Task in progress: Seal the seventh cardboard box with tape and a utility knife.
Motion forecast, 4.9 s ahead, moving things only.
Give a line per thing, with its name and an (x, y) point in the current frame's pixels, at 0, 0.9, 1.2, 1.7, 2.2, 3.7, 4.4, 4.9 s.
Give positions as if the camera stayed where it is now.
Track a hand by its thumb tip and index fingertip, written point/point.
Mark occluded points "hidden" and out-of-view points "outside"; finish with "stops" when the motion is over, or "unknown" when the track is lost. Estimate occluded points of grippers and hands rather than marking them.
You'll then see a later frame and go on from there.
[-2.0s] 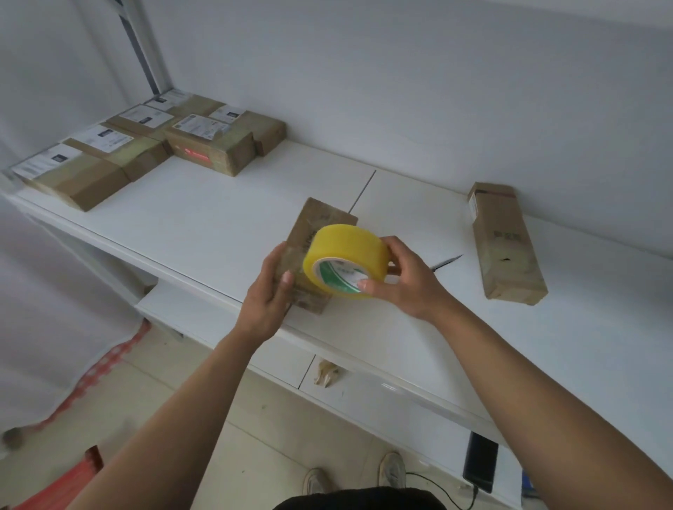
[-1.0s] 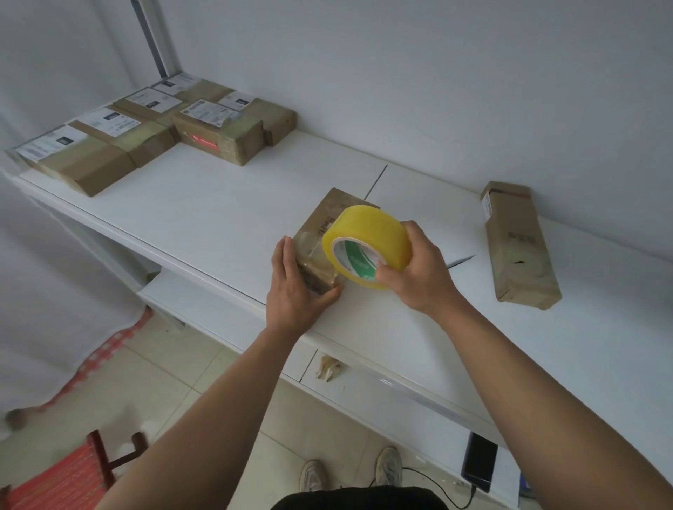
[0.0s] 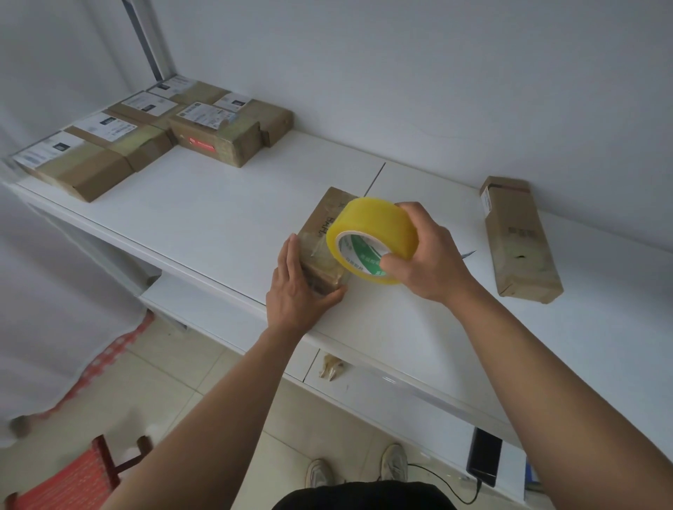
small cardboard box with labels: (326, 233) (331, 234) (333, 235) (339, 234) (339, 232) (330, 264) (337, 235) (339, 236)
yellow tape roll: (371, 240) (379, 257) (382, 267) (383, 276) (380, 284) (343, 225) (392, 240) (396, 254)
left hand: (346, 290)/(296, 233) (347, 290)/(303, 238) (348, 289)/(306, 241) (344, 291)/(326, 246) (335, 302)/(350, 248) (348, 274)/(311, 239) (344, 279)/(311, 236) (347, 277)/(310, 233)
right hand: (382, 254)/(385, 216) (388, 268)/(395, 232) (386, 279)/(398, 244) (391, 294)/(402, 266) (384, 307)/(401, 281) (349, 261)/(359, 225) (408, 268)/(411, 244) (407, 284)/(410, 256)

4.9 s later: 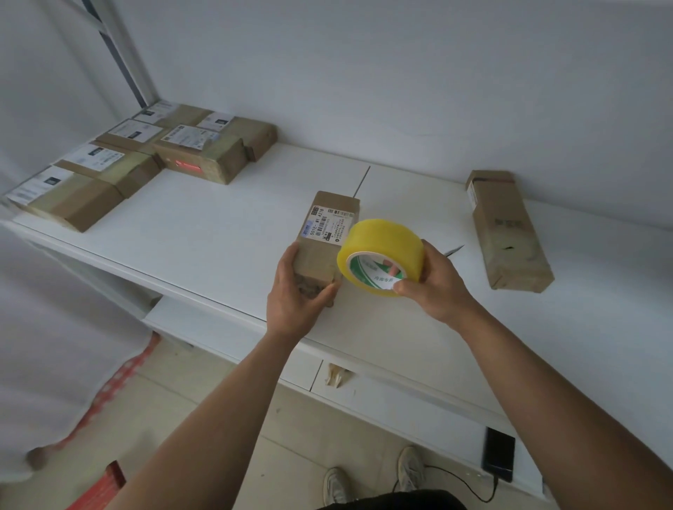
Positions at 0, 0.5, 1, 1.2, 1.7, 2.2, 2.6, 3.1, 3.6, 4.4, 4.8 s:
small cardboard box with labels: (325, 244) (327, 244) (332, 240) (331, 239) (324, 224) (323, 230) (320, 231) (318, 229) (305, 234) stops
yellow tape roll: (380, 258) (382, 267) (375, 274) (374, 276) (344, 242) (297, 226) (286, 227) (296, 228) (350, 244) (358, 260) (358, 263)
left hand: (336, 284)/(296, 244) (339, 284)/(297, 245) (339, 285)/(326, 243) (339, 282)/(338, 242) (305, 252)/(308, 230) (280, 251)/(281, 243) (322, 284)/(270, 244) (321, 284)/(274, 244) (325, 281)/(271, 243) (326, 283)/(270, 243) (328, 289)/(290, 243)
right hand: (393, 286)/(394, 259) (390, 295)/(392, 263) (379, 303)/(380, 270) (377, 306)/(378, 274) (353, 270)/(365, 241) (308, 260)/(320, 229) (291, 259)/(310, 219) (297, 260)/(312, 228) (361, 264)/(369, 247) (363, 277)/(373, 258) (370, 285)/(376, 265)

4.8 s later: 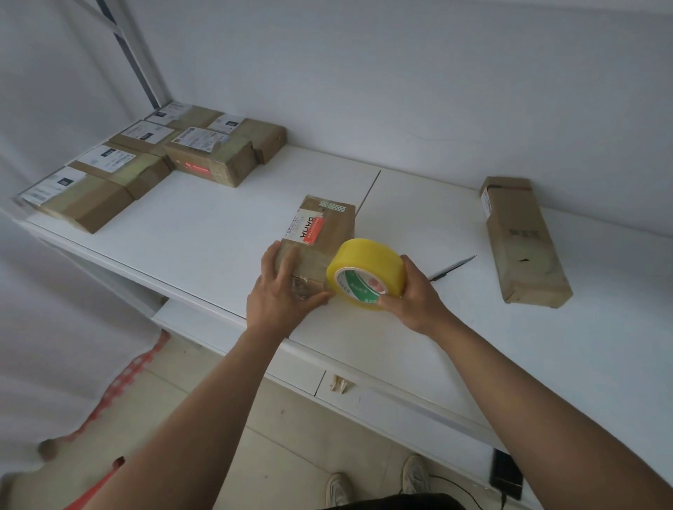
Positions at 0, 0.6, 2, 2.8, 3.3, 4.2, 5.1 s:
small cardboard box with labels: (317, 243) (319, 240) (334, 253) (332, 256) (317, 267) (332, 243) (339, 241)
yellow tape roll: (365, 273) (364, 279) (300, 238) (333, 252) (343, 240) (384, 262) (382, 279)
left hand: (334, 299)/(296, 250) (328, 299)/(322, 251) (285, 271)/(301, 259) (341, 295)/(302, 257) (340, 284)/(292, 249) (345, 284)/(305, 244) (343, 289)/(316, 249)
right hand: (377, 297)/(384, 276) (374, 306)/(383, 281) (309, 269)/(321, 232) (341, 286)/(356, 245) (346, 275)/(357, 246) (397, 291)/(404, 264) (387, 309)/(392, 272)

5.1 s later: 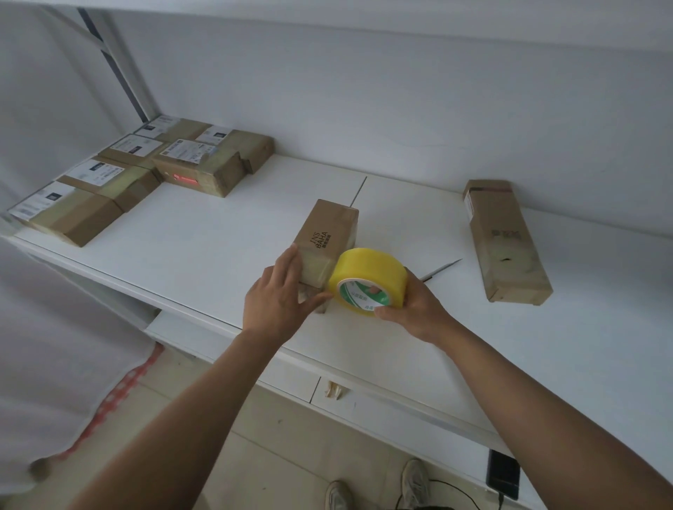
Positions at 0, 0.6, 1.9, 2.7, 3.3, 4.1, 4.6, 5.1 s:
small cardboard box with labels: (324, 246) (317, 238) (320, 253) (312, 265) (309, 260) (311, 252) (314, 252) (318, 250)
yellow tape roll: (367, 282) (362, 268) (309, 250) (321, 251) (325, 253) (354, 266) (367, 277) (371, 284)
left hand: (328, 293)/(301, 255) (330, 298)/(317, 247) (334, 299)/(278, 260) stops
right hand: (373, 312)/(377, 275) (370, 299)/(377, 264) (321, 282)/(331, 249) (320, 280)/(333, 244) (331, 289)/(342, 257) (368, 296)/(377, 269) (379, 310)/(389, 282) (382, 316)/(386, 283)

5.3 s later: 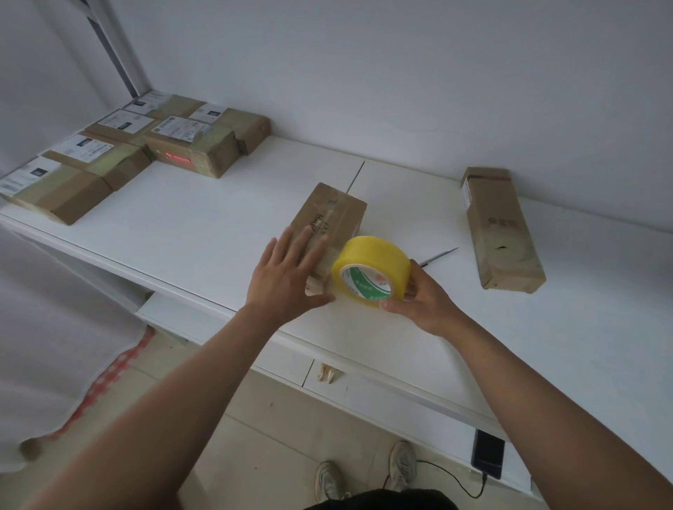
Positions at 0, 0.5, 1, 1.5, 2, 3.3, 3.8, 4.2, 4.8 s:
small cardboard box with labels: (327, 229) (321, 225) (329, 236) (314, 239) (313, 224) (334, 224) stops
yellow tape roll: (370, 270) (365, 265) (329, 220) (316, 217) (353, 230) (379, 267) (382, 268) (399, 286) (416, 296)
left hand: (334, 297)/(320, 235) (324, 292)/(322, 233) (323, 267)/(306, 237) (329, 267)/(286, 236) (335, 264)/(285, 230) (336, 268)/(317, 225) (336, 262)/(336, 228) (334, 264)/(343, 230) (334, 262)/(343, 217)
right hand: (378, 304)/(387, 270) (373, 299)/(380, 267) (334, 258)/(346, 218) (331, 252)/(344, 218) (363, 261)/(377, 236) (384, 290)/(396, 266) (380, 292)/(401, 255) (401, 307)/(416, 272) (423, 310)/(433, 267)

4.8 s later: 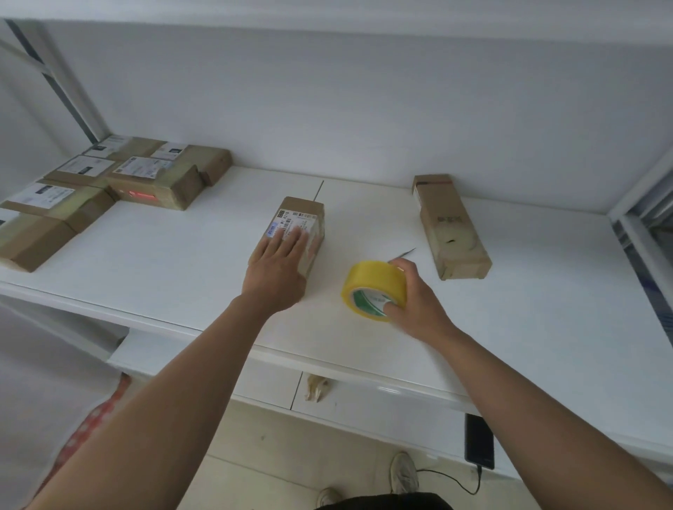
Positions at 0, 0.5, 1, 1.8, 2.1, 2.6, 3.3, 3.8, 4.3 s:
small cardboard box with labels: (292, 238) (289, 235) (292, 233) (297, 234) (306, 233) stops
yellow tape roll: (374, 290) (398, 300) (411, 299) (404, 299) stops
slim metal utility knife: (402, 256) (402, 256) (402, 256) (375, 247) (366, 203) (376, 200) (343, 221) (342, 223) (354, 213)
left hand: (299, 272)/(302, 229) (293, 269)/(296, 226) (299, 272)/(304, 227) (300, 283)/(299, 242) (307, 287)/(303, 247) (297, 284)/(293, 246) stops
right hand: (386, 305)/(389, 265) (405, 306)/(398, 261) (413, 257)/(415, 289) (390, 249)/(380, 242) (359, 195)/(357, 197) (350, 204)/(351, 201) (326, 237)/(319, 247) (325, 235)/(321, 247) (338, 219)/(331, 227)

